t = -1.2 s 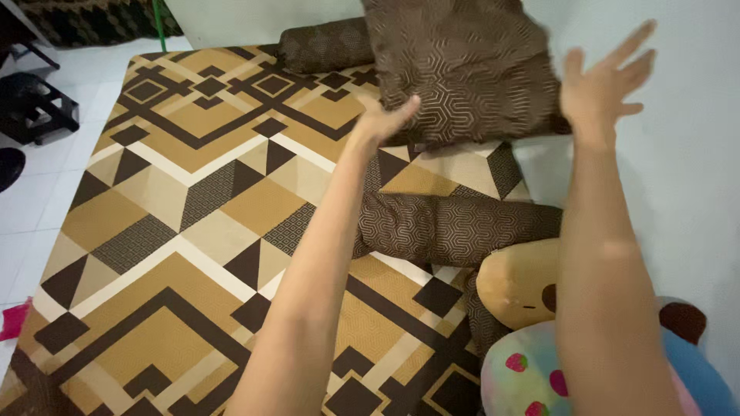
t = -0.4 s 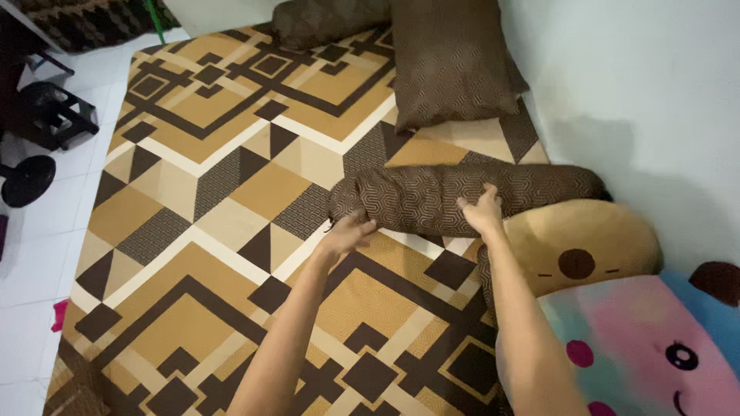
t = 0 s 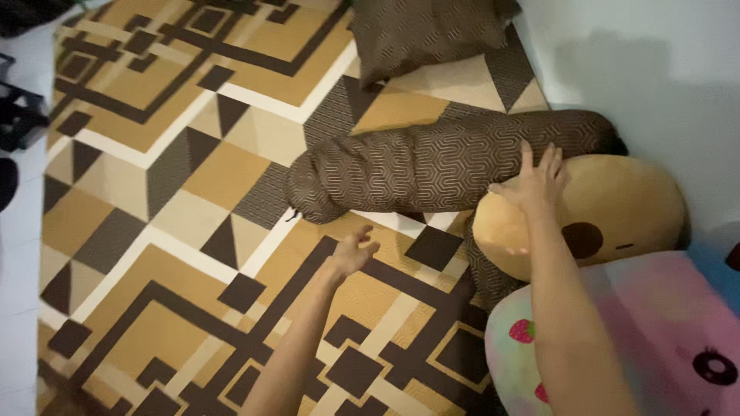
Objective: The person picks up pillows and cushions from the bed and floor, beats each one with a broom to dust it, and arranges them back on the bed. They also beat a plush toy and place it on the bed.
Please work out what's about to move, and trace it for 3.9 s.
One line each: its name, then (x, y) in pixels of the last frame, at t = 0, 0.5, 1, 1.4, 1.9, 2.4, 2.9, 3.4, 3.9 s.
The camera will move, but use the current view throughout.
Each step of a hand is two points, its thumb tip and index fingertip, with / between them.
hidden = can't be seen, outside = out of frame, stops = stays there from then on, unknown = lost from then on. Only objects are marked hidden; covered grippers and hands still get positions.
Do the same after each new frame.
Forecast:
brown patterned rectangular pillow: (428, 25) (428, 25) (403, 18) (444, 6) outside outside outside hidden hidden
left hand: (379, 243)/(370, 223) (433, 124)/(432, 92) (441, 26)/outside (506, 73)/(523, 22) (346, 263)/(333, 224) (274, 371)/(240, 341) outside outside outside
right hand: (487, 187)/(524, 140) (479, 210)/(513, 168) (475, 241)/(501, 212) (475, 238)/(501, 206) (468, 188)/(494, 155) (333, 301)/(342, 250) outside/(232, 370) outside outside

